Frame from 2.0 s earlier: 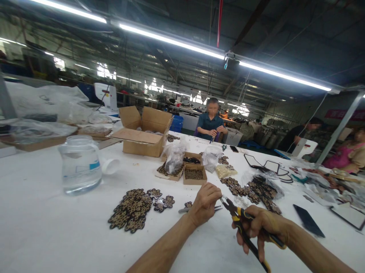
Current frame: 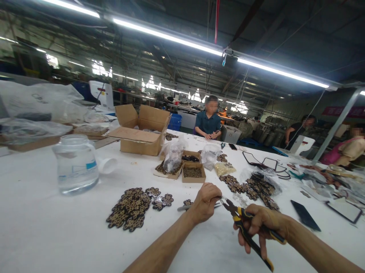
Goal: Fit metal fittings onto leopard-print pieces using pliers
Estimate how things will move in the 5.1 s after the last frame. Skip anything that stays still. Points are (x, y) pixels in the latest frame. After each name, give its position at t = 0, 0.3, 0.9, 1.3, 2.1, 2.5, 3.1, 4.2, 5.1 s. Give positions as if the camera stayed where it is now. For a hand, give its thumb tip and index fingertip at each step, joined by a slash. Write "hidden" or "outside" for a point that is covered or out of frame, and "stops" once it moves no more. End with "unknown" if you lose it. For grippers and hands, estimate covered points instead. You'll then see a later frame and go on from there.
yellow and black pliers: (244, 223) (246, 222) (247, 224) (247, 224) (246, 225) (246, 225) (246, 227) (261, 230) (257, 229)
left hand: (220, 197)/(222, 200) (220, 197)/(224, 199) (222, 199)/(226, 201) (222, 199)/(226, 201) (221, 199)/(225, 202) (220, 199)/(225, 201) (221, 200)/(226, 203) (225, 204)/(227, 204) (227, 204)/(229, 204)
right hand: (254, 234)/(237, 229) (257, 234)/(237, 230) (258, 237)/(240, 233) (256, 238)/(240, 233) (252, 240)/(241, 233) (252, 240)/(241, 234) (252, 241)/(241, 236) (264, 240)/(262, 232) (260, 239)/(261, 235)

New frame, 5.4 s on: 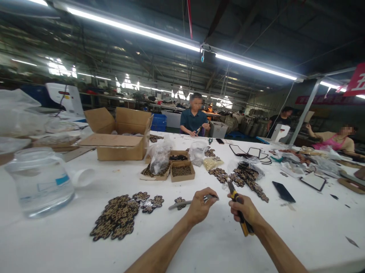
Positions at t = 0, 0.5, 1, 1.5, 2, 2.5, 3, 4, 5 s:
yellow and black pliers: (239, 206) (230, 200) (229, 199) (230, 203) (229, 204) (230, 203) (230, 201) (230, 201) (239, 217)
leopard-print flower piece: (210, 196) (212, 198) (211, 199) (212, 199) (212, 201) (214, 203) (214, 203) (215, 199) (213, 197)
left hand: (218, 198)/(219, 199) (217, 201)/(219, 201) (216, 202)/(217, 201) (216, 202)/(217, 202) (216, 204)/(218, 204) (217, 206)/(219, 207) (217, 206)/(219, 207) (217, 202)/(219, 203) (216, 199)/(218, 200)
right hand: (231, 203)/(230, 197) (221, 199)/(219, 191) (219, 200)/(218, 192) (220, 199)/(220, 191) (220, 203)/(221, 194) (221, 202)/(221, 195) (222, 204)/(221, 195) (222, 201)/(221, 192) (233, 210)/(228, 210)

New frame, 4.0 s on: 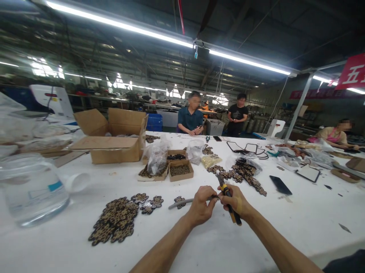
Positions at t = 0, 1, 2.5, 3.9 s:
yellow and black pliers: (228, 197) (237, 212) (240, 220) (239, 216)
left hand: (216, 199)/(218, 200) (214, 196)/(217, 197) (213, 197)/(219, 197) (209, 199)/(216, 194)
right hand: (221, 198)/(220, 189) (232, 206)/(227, 206) (240, 226)/(231, 222) (238, 220)/(235, 220)

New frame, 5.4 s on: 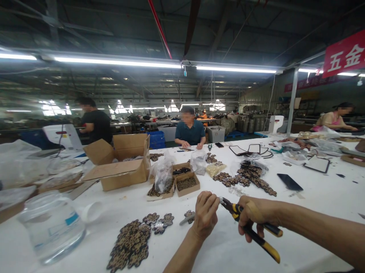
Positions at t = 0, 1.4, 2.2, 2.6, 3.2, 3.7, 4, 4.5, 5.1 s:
yellow and black pliers: (245, 219) (232, 195) (235, 200) (235, 201) (236, 200) (243, 192) (246, 199) (241, 197) (238, 198)
leopard-print flower piece: (217, 199) (218, 201) (223, 206) (222, 206) (222, 205) (218, 202) (215, 201) stops
left hand: (216, 207)/(222, 202) (220, 205)/(223, 202) (224, 210)/(228, 209) (224, 210)/(227, 209) (224, 208)/(227, 207) (221, 206)/(223, 204) (218, 203)/(220, 203) stops
right hand: (243, 229)/(243, 227) (226, 201)/(225, 196) (228, 205)/(229, 201) (228, 205)/(230, 202) (229, 206)/(227, 200) (236, 191)/(232, 187) (246, 203)/(237, 190) (248, 199)/(233, 187) (240, 198)/(230, 189)

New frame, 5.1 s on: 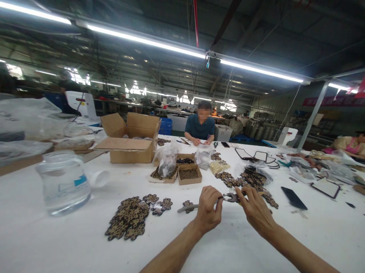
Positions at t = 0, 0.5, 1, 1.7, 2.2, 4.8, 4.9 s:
yellow and black pliers: (242, 199) (242, 199) (242, 199) (243, 199) (252, 215) (259, 223) (259, 223)
left hand: (222, 200)/(224, 201) (222, 201)/(225, 201) (223, 201)/(226, 201) (223, 201)/(226, 202) (221, 201)/(224, 201) (152, 224)/(157, 213) (152, 215)/(157, 203)
right hand: (245, 200)/(236, 188) (243, 199)/(236, 189) (243, 197)/(237, 190) (245, 198)/(237, 189) (253, 216)/(251, 212) (257, 231)/(256, 223) (256, 229)/(256, 220)

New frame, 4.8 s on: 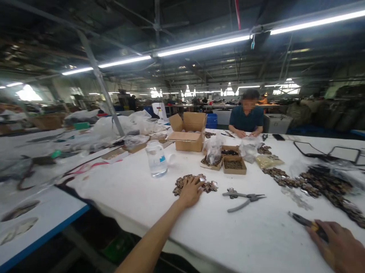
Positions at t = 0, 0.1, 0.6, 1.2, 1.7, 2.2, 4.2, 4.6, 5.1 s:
leopard-print flower piece: (232, 193) (232, 193) (232, 193) (236, 187) (255, 171) (252, 168) (240, 171) (241, 172) (246, 174)
small metal fitting: hidden hidden hidden hidden hidden hidden hidden (303, 186) (272, 176)
left hand: (202, 190)/(205, 184) (201, 184)/(204, 176) (236, 195)/(229, 191) (241, 193)/(234, 184) (256, 171)/(255, 171) (254, 171)/(254, 170) (242, 173)/(243, 173) (242, 173)/(244, 173) (251, 176)/(251, 174)
right hand: (313, 232)/(314, 223) (311, 228)/(313, 221) (310, 224)/(313, 217) (310, 225)/(313, 217) (305, 216)/(307, 211) (301, 194)/(304, 198) (297, 183)/(299, 181) (299, 185)/(302, 184) (271, 176)/(274, 177)

